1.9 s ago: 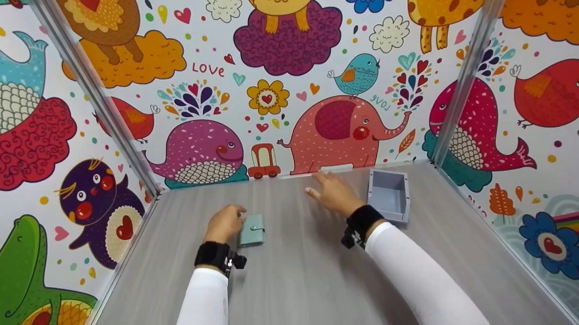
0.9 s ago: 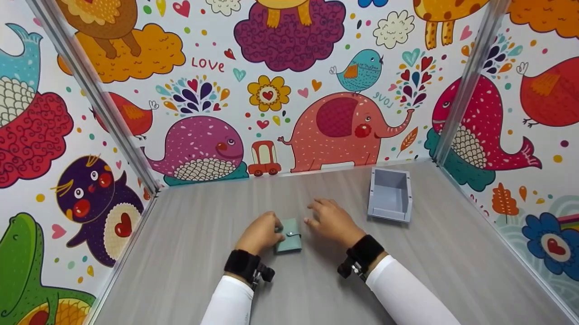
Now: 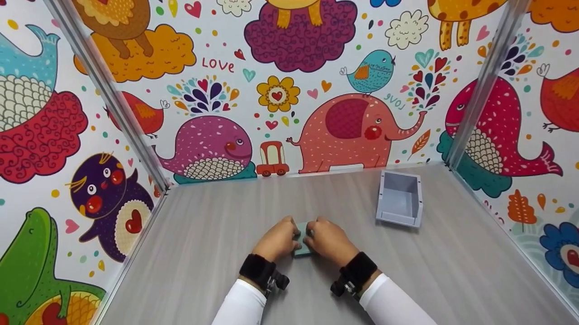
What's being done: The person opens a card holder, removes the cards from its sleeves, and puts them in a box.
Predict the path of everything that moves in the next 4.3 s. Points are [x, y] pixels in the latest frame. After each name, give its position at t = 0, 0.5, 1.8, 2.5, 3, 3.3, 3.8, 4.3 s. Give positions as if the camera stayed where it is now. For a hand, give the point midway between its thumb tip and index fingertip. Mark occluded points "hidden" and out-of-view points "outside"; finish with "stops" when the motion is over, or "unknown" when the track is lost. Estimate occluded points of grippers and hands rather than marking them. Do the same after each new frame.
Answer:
left hand: [299, 245] [298, 246] [299, 244] [298, 243] [304, 233] [305, 229] [305, 229] [297, 231]
right hand: [307, 242] [310, 239] [312, 240] [317, 233] [318, 224] [320, 224] [318, 224] [324, 223]

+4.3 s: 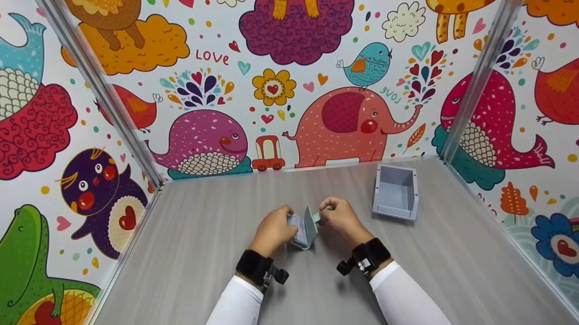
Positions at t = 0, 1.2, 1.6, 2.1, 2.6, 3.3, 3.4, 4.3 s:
left hand: [294, 225] [292, 234] [292, 238] [298, 239] stops
right hand: [321, 217] [341, 222] [313, 228] [312, 233] stops

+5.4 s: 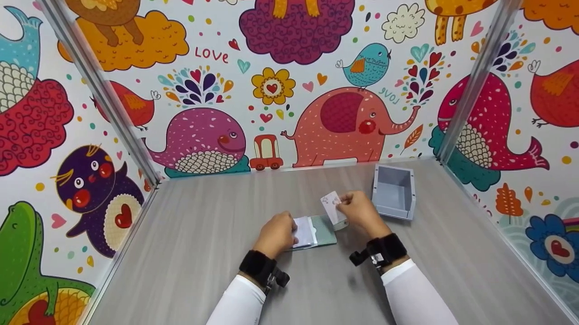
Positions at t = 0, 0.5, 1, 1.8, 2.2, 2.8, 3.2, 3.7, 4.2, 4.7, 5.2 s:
white patterned card with black stripe: [333, 208] [365, 185] [387, 189] [383, 203] [382, 204] [378, 205] [389, 204] stops
right hand: [338, 209] [371, 188] [397, 191] [387, 208] [387, 215] [379, 201] [349, 208] [324, 222] [313, 234] [313, 236] [309, 240]

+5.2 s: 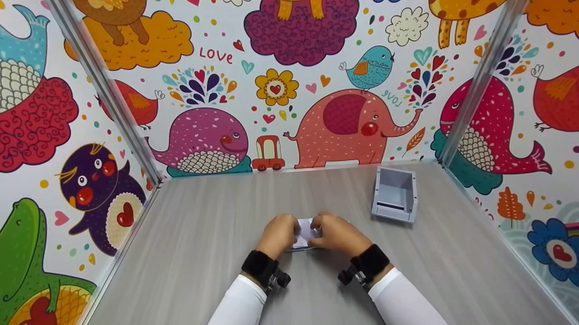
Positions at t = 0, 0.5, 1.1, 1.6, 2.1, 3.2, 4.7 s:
right hand: [310, 241] [316, 239] [324, 233] [328, 230] [330, 232] [314, 232] [312, 232]

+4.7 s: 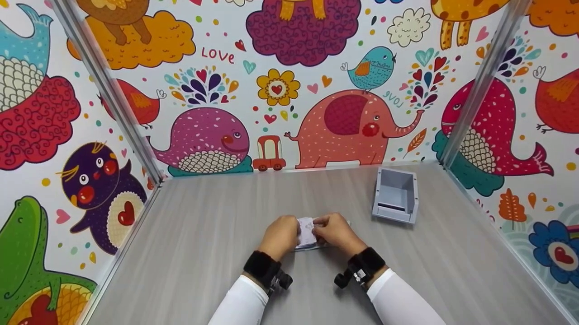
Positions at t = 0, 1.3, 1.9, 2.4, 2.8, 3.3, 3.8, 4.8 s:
white patterned card with black stripe: [306, 231] [307, 230] [310, 228] [326, 219] [350, 203] [386, 192] [390, 194] [386, 203]
right hand: [313, 232] [310, 233] [316, 232] [330, 221] [355, 205] [391, 195] [396, 201] [390, 212]

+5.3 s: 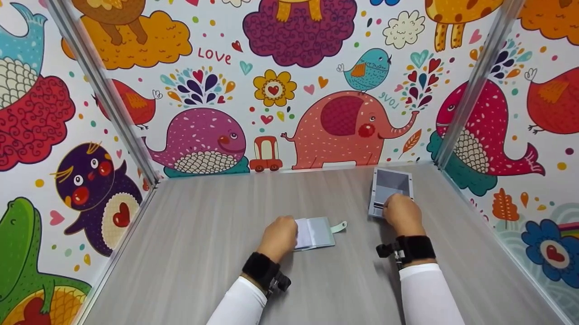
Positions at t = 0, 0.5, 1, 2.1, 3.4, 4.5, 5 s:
right hand: [386, 213] [387, 215] [384, 217] [325, 230] [317, 238] [316, 238] [323, 228]

